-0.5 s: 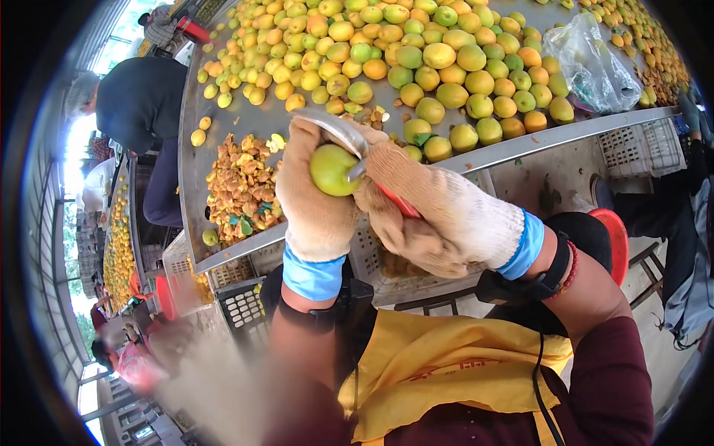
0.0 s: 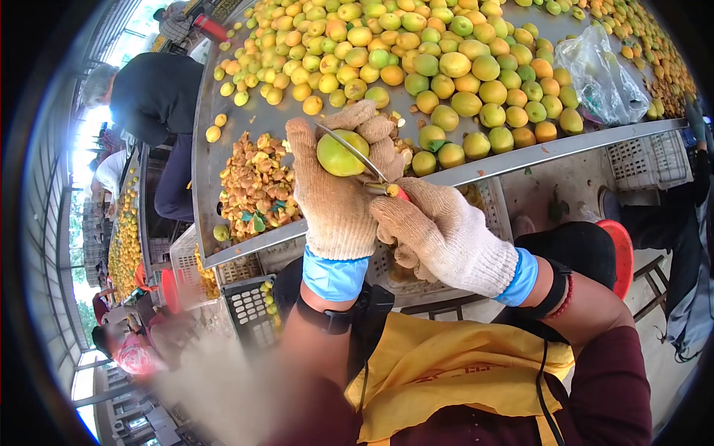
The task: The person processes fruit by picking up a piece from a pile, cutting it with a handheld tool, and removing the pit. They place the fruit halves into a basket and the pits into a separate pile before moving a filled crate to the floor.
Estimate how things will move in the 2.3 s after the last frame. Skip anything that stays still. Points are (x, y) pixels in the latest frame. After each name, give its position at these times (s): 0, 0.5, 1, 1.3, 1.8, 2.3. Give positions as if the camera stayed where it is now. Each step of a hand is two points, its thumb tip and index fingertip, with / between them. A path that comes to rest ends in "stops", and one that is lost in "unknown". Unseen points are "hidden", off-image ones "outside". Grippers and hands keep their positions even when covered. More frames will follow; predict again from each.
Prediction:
yellow-green plum: (343, 153) (369, 128) (372, 131) stops
red-handled pitting knife: (387, 185) (410, 148) (401, 165) (401, 153) stops
left hand: (279, 129)/(360, 109) (360, 119)/(377, 96) (349, 112)/(389, 105) (348, 113)/(384, 112) (369, 129)/(380, 111) (356, 115)/(382, 119)
right hand: (377, 204)/(380, 226) (400, 171)/(407, 210) (392, 184)/(408, 218) (396, 171)/(411, 211) (399, 183)/(424, 223) (395, 190)/(404, 212)

